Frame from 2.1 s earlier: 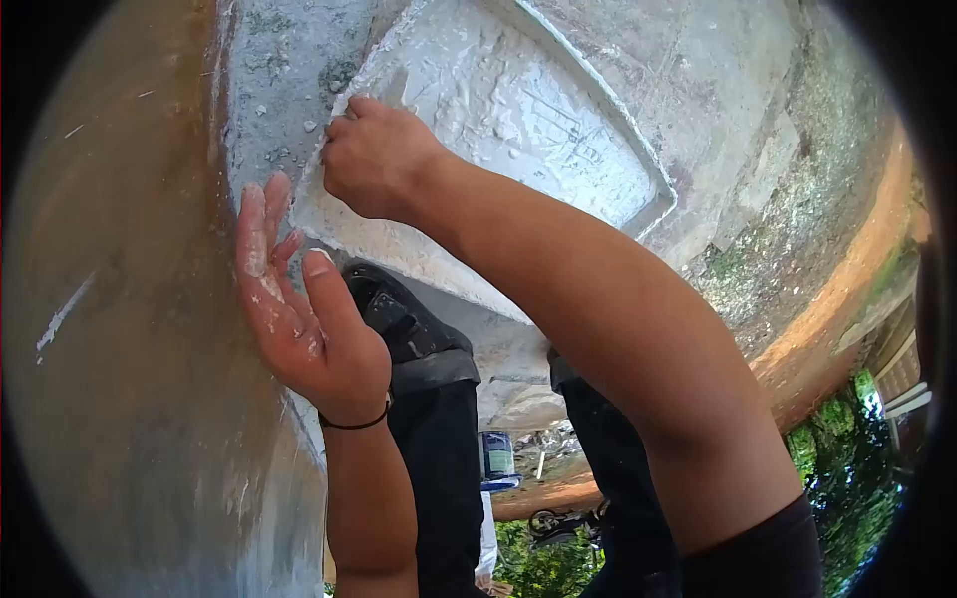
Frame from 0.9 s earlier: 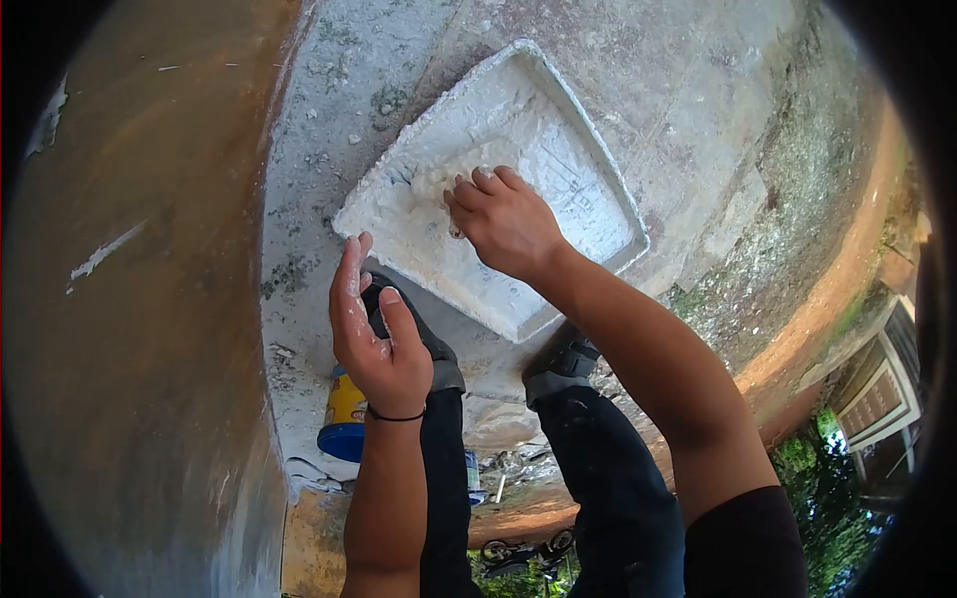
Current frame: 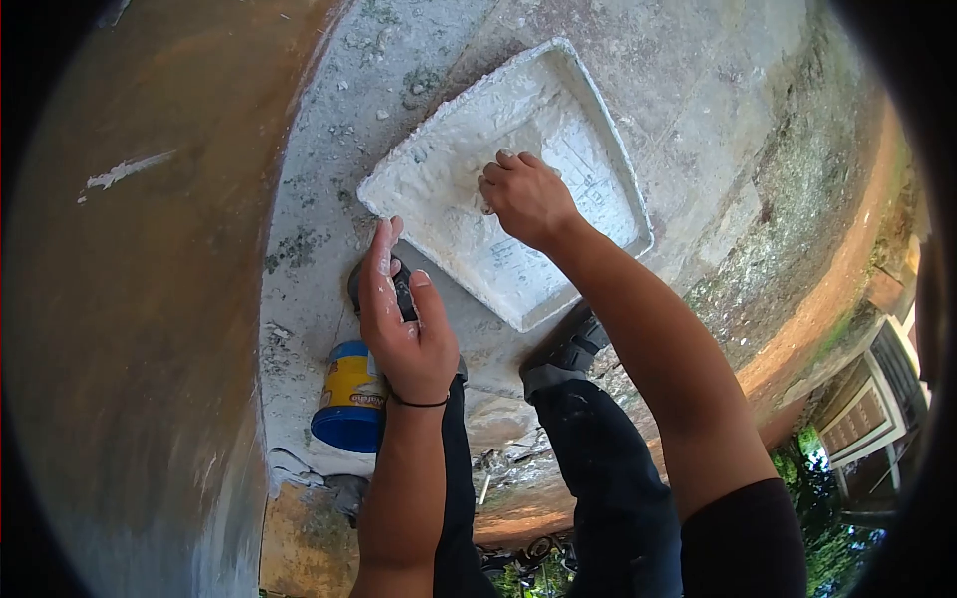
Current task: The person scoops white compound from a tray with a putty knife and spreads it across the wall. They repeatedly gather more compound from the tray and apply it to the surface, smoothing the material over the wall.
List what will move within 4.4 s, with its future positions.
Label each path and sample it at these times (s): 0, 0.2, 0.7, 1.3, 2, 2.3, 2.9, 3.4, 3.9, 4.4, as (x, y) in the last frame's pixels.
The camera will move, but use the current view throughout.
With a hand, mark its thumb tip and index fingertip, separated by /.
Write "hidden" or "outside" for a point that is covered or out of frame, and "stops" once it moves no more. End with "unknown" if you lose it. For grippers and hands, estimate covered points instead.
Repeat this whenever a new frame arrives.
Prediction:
wide red putty knife: (501, 152) (493, 157) (484, 161) (474, 164) (496, 156) (520, 192) (558, 213) (525, 209) (482, 191) (524, 165)
white rectangular compound tray: (513, 182) (513, 182) (513, 182) (513, 182) (513, 182) (539, 218) stops
right hand: (495, 199)/(495, 194) (491, 201)/(494, 195) (475, 221)/(482, 213) (488, 197)/(490, 187) (505, 192)/(503, 185) (531, 230)/(528, 220) (556, 249)/(557, 230) (538, 241)/(536, 232) (479, 217)/(480, 216) (511, 197)/(516, 198)

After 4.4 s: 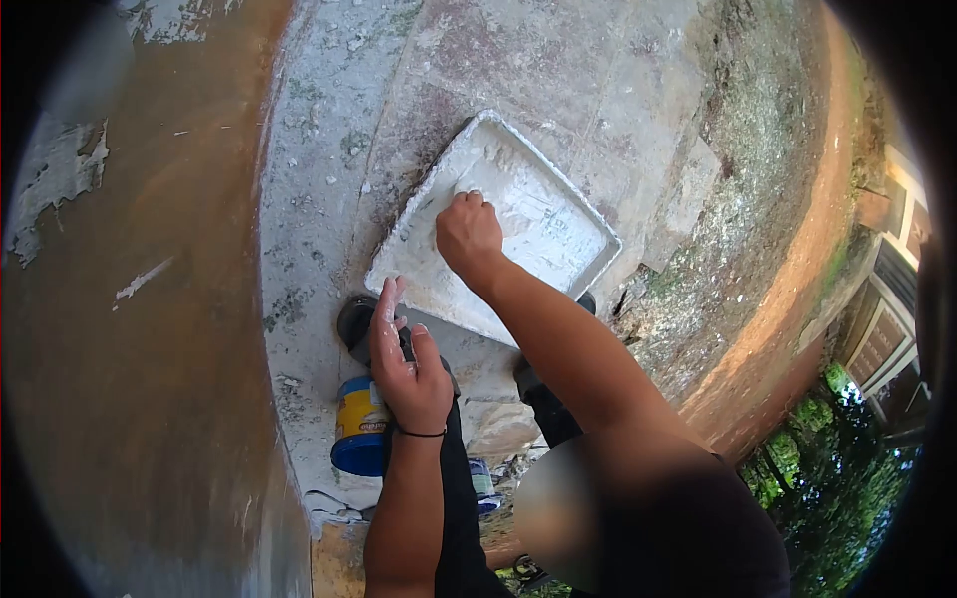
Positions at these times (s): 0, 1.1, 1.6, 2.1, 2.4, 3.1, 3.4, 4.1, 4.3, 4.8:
wide red putty knife: (456, 194) (641, 359) (529, 320) (533, 323) (510, 282) (512, 250) (511, 243) (521, 241) (514, 240) (511, 242)
left hand: (412, 331)/(391, 282) (666, 550)/(680, 506) (528, 441)/(505, 397) (512, 392)/(494, 348) (526, 401)/(496, 345) (543, 401)/(527, 354) (535, 399)/(518, 354) (538, 382)/(517, 337) (536, 381)/(515, 337) unknown
right hand: (451, 226)/(457, 225) (663, 354)/(644, 345) (549, 317)/(546, 303) (553, 315)/(548, 313) (521, 276)/(529, 276) (514, 249)/(548, 247) (505, 260)/(550, 238) (508, 250)/(553, 245) (500, 252)/(560, 241) (499, 253)/(563, 244)

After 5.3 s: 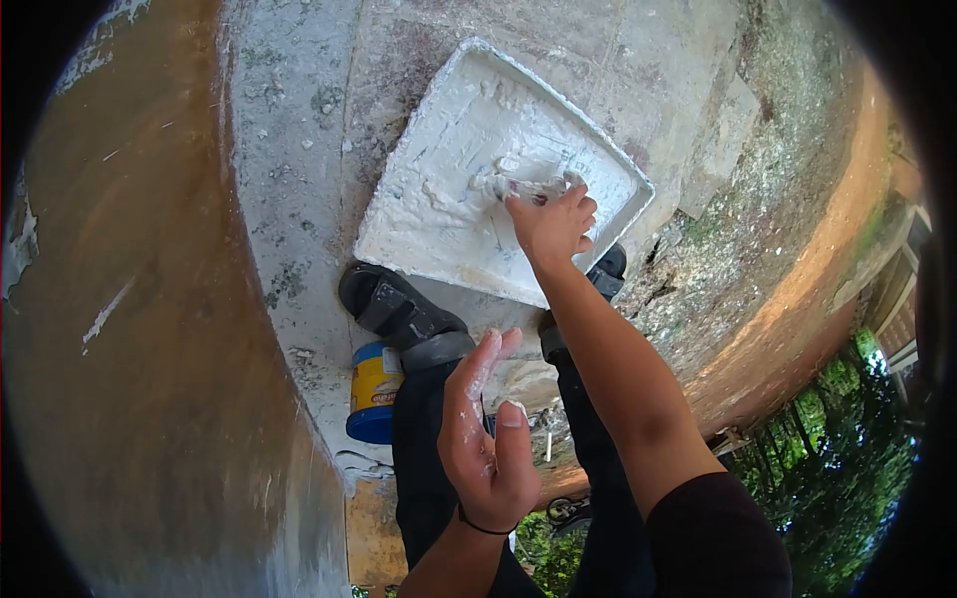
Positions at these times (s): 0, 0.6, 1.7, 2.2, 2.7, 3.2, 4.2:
wide red putty knife: (526, 190) (523, 213) hidden hidden hidden hidden hidden
right hand: (515, 203)/(578, 188) (552, 228)/(561, 229) unknown

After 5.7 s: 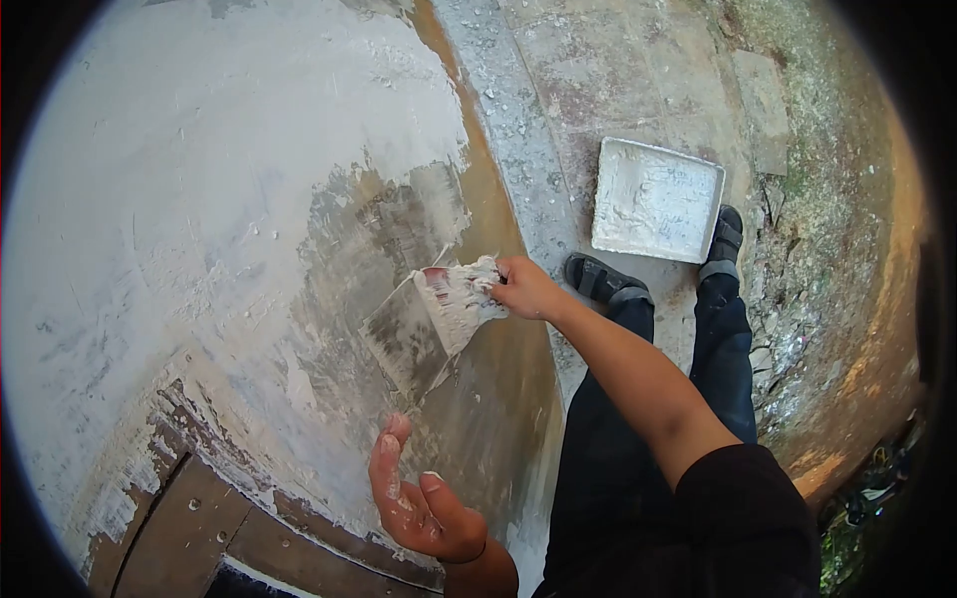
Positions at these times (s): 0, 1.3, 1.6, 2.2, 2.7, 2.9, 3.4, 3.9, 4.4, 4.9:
wide red putty knife: (456, 299) (413, 277) (458, 249) (363, 326) (415, 249) (437, 242) (375, 240) (335, 274) (419, 207) (350, 213)
left hand: (427, 474)/(387, 434) (430, 474)/(372, 426) (428, 461)/(374, 415) (396, 489)/(333, 439) (411, 454)/(356, 404) (434, 456)/(380, 408) (407, 470)/(339, 419) (353, 502)/(272, 451) (375, 463)/(305, 408) (365, 471)/(309, 423)
right hand: (485, 292)/(480, 287) (437, 267)/(432, 263) (476, 247)/(478, 249) (394, 336)/(395, 322) (431, 240)/(436, 239) (466, 230)/(469, 228) (369, 274)/(383, 272) (384, 266)/(393, 273) (444, 196)/(453, 196) (354, 239)/(367, 233)

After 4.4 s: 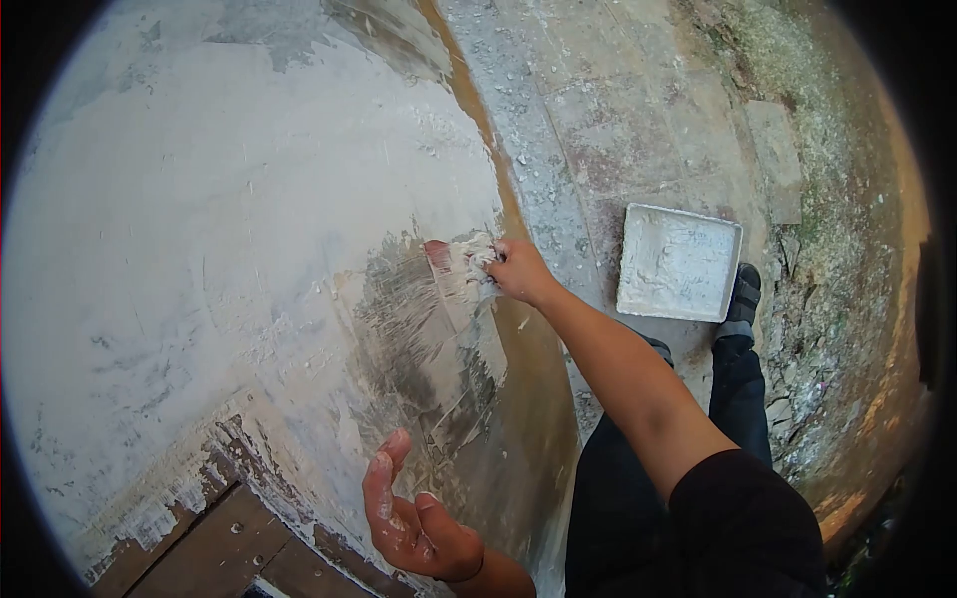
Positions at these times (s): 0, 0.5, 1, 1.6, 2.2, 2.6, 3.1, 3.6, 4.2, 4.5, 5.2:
wide red putty knife: (459, 274) (404, 280) (418, 308) (472, 264) (418, 262) (415, 367) (465, 269) (416, 265) (484, 252) (430, 268) (397, 335)
left hand: (423, 503)/(365, 452) (415, 508)/(367, 464) (487, 508)/(423, 456) (477, 467)/(442, 417) (481, 518)/(456, 456) (475, 534)/(437, 486) (470, 525)/(411, 477) (456, 519)/(394, 464) (464, 502)/(408, 446) (459, 508)/(403, 454) (444, 557)/(377, 521)
right hand: (483, 265)/(491, 264) (406, 304)/(417, 299) (459, 294)/(460, 292) (504, 253)/(497, 249) (427, 314)/(435, 306) (460, 405)/(463, 389) (490, 264)/(488, 258) (436, 298)/(443, 292) (505, 258)/(505, 256) (434, 316)/(444, 307) (408, 394)/(416, 382)

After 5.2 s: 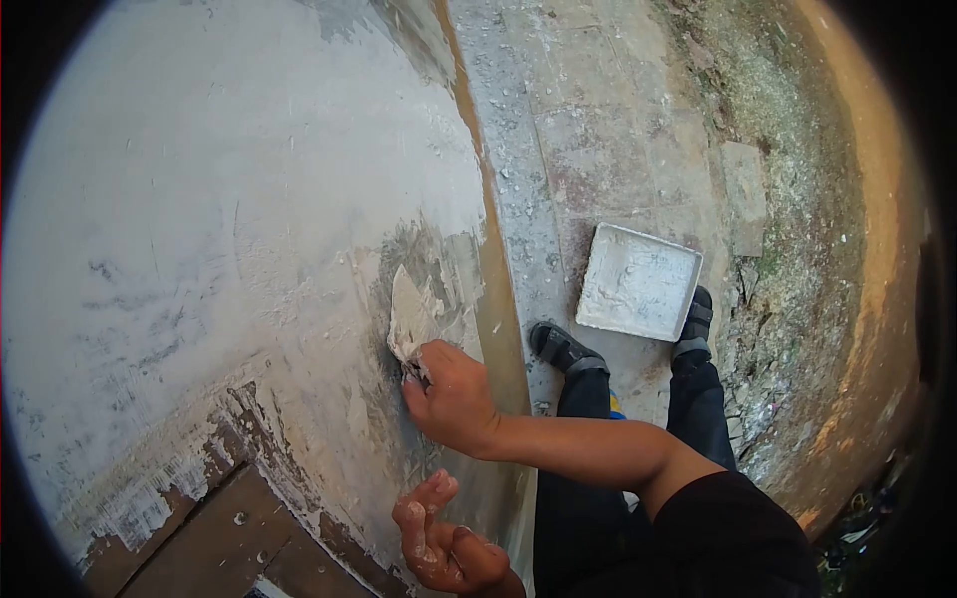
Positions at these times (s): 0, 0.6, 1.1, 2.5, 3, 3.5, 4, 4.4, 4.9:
wide red putty knife: (407, 321) (445, 410) (443, 334) (455, 361) (470, 282) (450, 343) (489, 297) (443, 347) (469, 290)
left hand: (456, 533)/(397, 498) (448, 573)/(390, 543) (472, 522)/(430, 480) (504, 455)/(457, 407) (479, 457)/(429, 409) (492, 483)/(437, 435) (495, 479)/(443, 429) (490, 492)/(425, 444) (509, 432)/(461, 388)
right hand: (413, 378)/(422, 367) (484, 442)/(487, 430) (462, 328)/(456, 314) (468, 358)/(465, 359) (485, 299)/(489, 296) (478, 339)/(464, 332) (503, 302)/(505, 302) (469, 380)/(473, 374) (484, 286)/(476, 281)

